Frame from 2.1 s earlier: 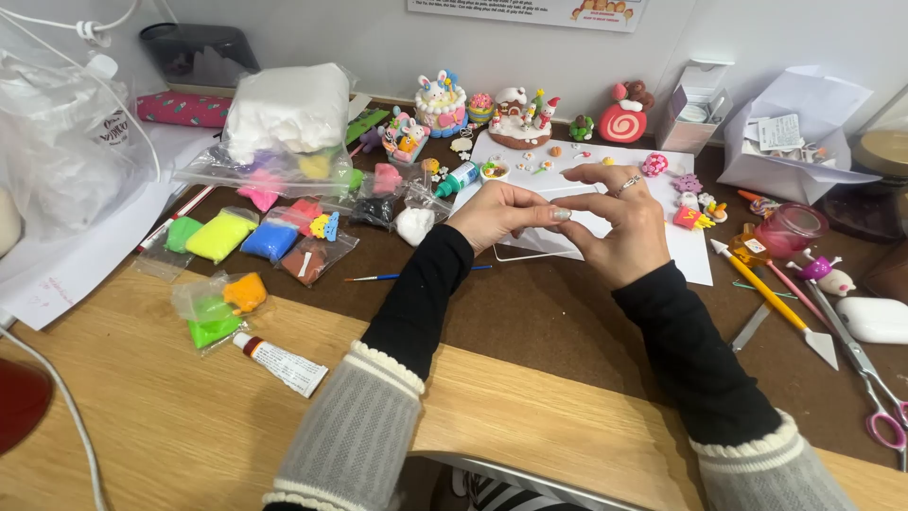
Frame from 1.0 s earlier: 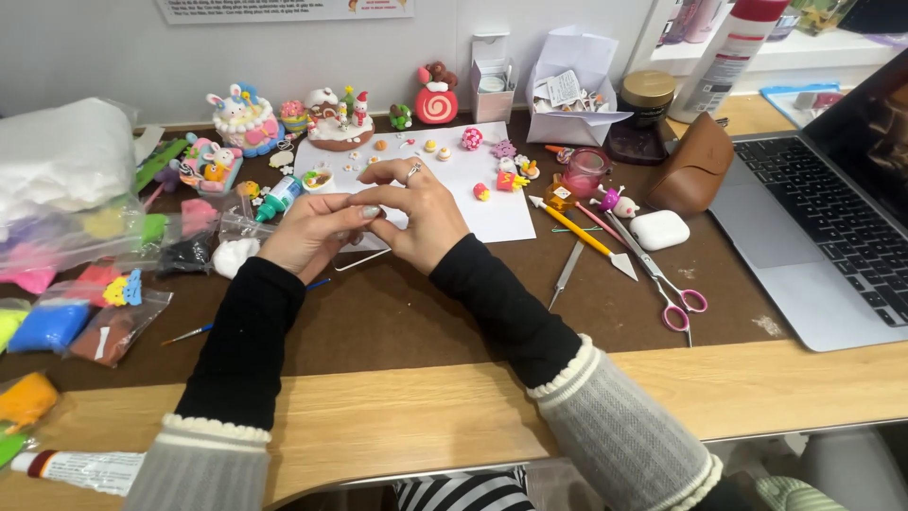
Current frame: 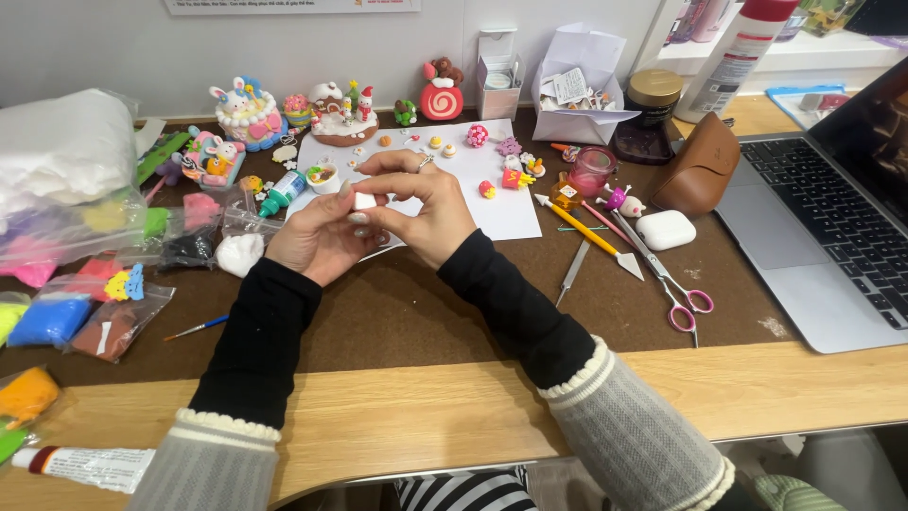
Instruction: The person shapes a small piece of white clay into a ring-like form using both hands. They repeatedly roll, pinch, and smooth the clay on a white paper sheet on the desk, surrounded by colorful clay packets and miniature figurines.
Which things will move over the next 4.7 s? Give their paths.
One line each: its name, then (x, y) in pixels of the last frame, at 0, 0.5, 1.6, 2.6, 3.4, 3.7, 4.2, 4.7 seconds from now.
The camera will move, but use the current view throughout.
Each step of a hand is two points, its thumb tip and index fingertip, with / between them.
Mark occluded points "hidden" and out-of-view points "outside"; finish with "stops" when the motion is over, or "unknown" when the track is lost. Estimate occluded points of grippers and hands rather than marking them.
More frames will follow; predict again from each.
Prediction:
left hand: (351, 184)/(379, 200) (372, 196)/(381, 204) (360, 178)/(384, 201) (352, 182)/(386, 194) (358, 183)/(383, 196) (362, 183)/(382, 202) (364, 186)/(381, 199) (363, 178)/(386, 194)

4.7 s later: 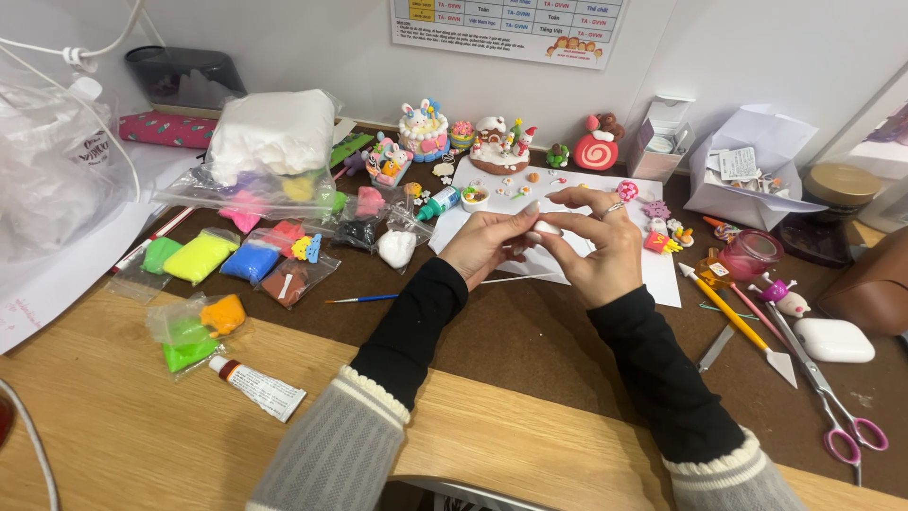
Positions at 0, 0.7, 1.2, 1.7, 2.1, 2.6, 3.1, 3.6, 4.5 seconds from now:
left hand: (538, 210)/(548, 229) (548, 222)/(547, 242) (554, 235)/(552, 243) (561, 238)/(561, 241) (561, 240)/(565, 244) (563, 233)/(567, 242) (572, 236)/(576, 244) (571, 230)/(575, 234) (562, 244)/(568, 241)

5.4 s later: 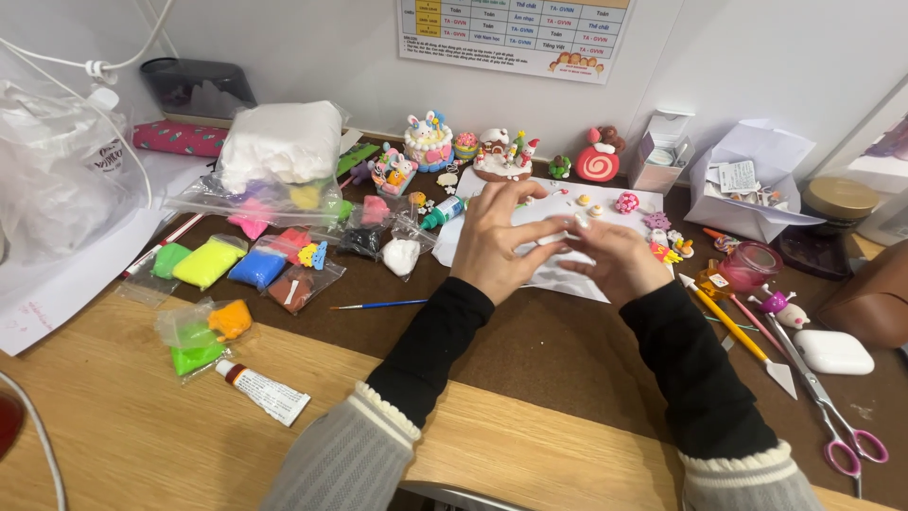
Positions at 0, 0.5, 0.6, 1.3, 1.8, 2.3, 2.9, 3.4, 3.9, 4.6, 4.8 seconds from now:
small piece of white clay: (580, 220) (548, 266) (547, 265) (545, 262) (552, 254) (551, 251) (563, 248) (564, 244) (557, 249) (550, 257) (548, 259)
left hand: (564, 241)/(570, 223) (580, 263)/(596, 250) (581, 262)/(597, 248) (581, 261)/(597, 246) (573, 251)/(586, 237) (571, 254)/(578, 236) (569, 253)/(573, 237) (567, 249)/(571, 231) (578, 257)/(585, 234) (579, 263)/(596, 249) (580, 265)/(598, 250)
right hand: (576, 227)/(558, 218) (553, 265)/(549, 266) (554, 268)/(550, 268) (557, 261)/(553, 263) (556, 255)/(550, 254) (558, 257)/(556, 260) (568, 248)/(560, 247) (577, 244)/(569, 245) (571, 254)/(563, 252) (539, 265)/(539, 272) (544, 269)/(544, 273)

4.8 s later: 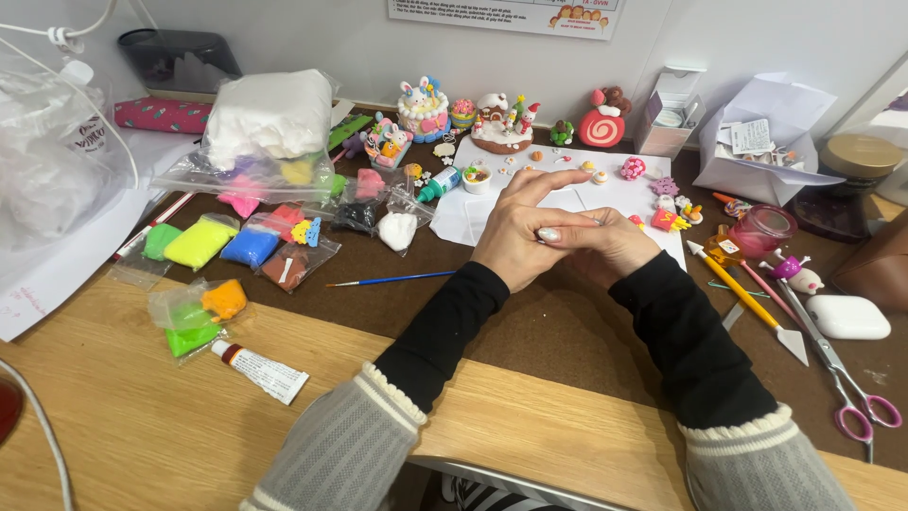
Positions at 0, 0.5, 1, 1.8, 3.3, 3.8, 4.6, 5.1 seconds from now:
small piece of white clay: (549, 227) (544, 233) (553, 222) (548, 190) (550, 187) (499, 219) (509, 229) (519, 230)
left hand: (583, 231)/(601, 215) (587, 231)/(600, 215) (580, 222)/(587, 204) (525, 212)/(522, 192) (540, 173)/(552, 177) (496, 233)/(492, 207) (493, 231)/(497, 226) (519, 245)/(521, 218)
right hand: (545, 237)/(545, 242) (554, 236)/(551, 240) (571, 225)/(569, 226) (574, 191)/(583, 178) (565, 193)/(573, 188) (616, 169)/(609, 171) (556, 228)/(551, 204) (538, 237)/(532, 223)

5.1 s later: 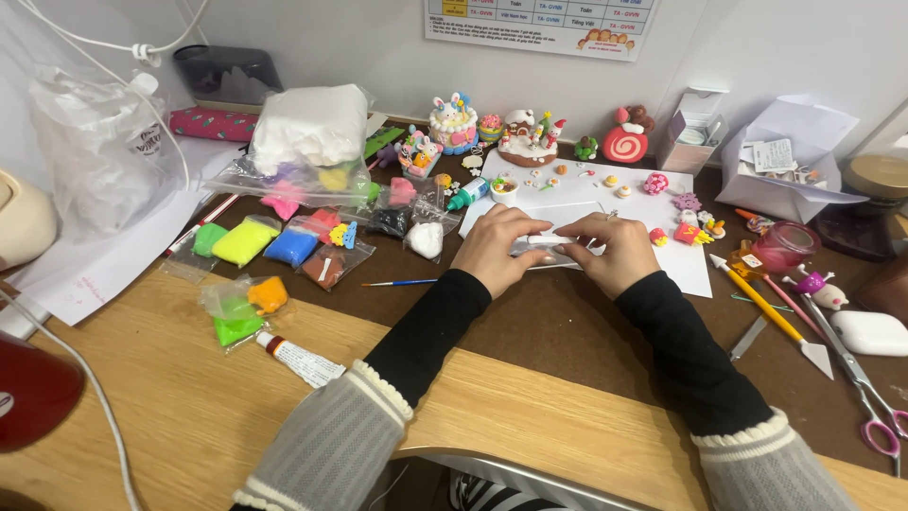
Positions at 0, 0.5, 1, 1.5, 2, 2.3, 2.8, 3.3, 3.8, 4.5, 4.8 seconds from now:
left hand: (548, 254)/(550, 228) (542, 249)/(542, 231) (534, 244)/(533, 233) (540, 249)/(538, 243) (531, 248)/(530, 240) (533, 248)/(532, 241) (533, 248)/(535, 240) (522, 255)/(535, 236) (517, 262)/(536, 244) (522, 265)/(532, 242) (533, 267)/(543, 243)
right hand: (566, 247)/(560, 234) (562, 247)/(558, 236) (562, 247)/(559, 236) (558, 251)/(555, 240) (567, 249)/(565, 240) (560, 252)/(558, 242) (569, 252)/(566, 243) (578, 251)/(569, 234) (556, 270)/(549, 238) (563, 275)/(559, 236) (555, 278)/(549, 241)

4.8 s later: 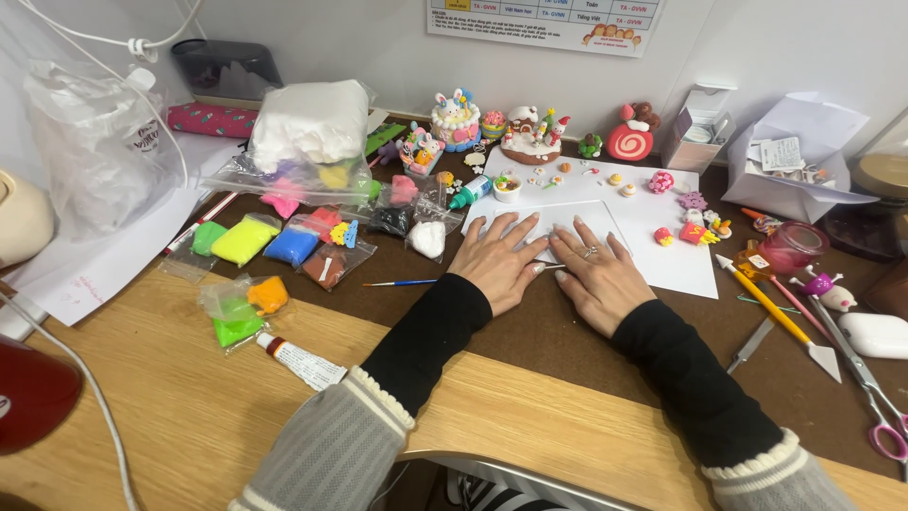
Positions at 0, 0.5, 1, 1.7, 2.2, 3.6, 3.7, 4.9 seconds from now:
small piece of white clay: (548, 248) (535, 246) (540, 245) (551, 241) (549, 237) (557, 235) (573, 227) (569, 230)
left hand: (536, 266)/(546, 242) (526, 258)/(535, 235) (530, 248)/(530, 245) (535, 257)/(547, 240) (529, 250)/(534, 225) (533, 236)/(537, 232) (540, 227)/(545, 222) (550, 215)/(543, 231)
right hand: (558, 277)/(552, 239) (540, 275)/(541, 235) (546, 270)/(548, 236) (556, 271)/(561, 234) (569, 267)/(570, 223) (585, 234)/(577, 224) (621, 207)/(600, 215) (598, 218)/(591, 234)

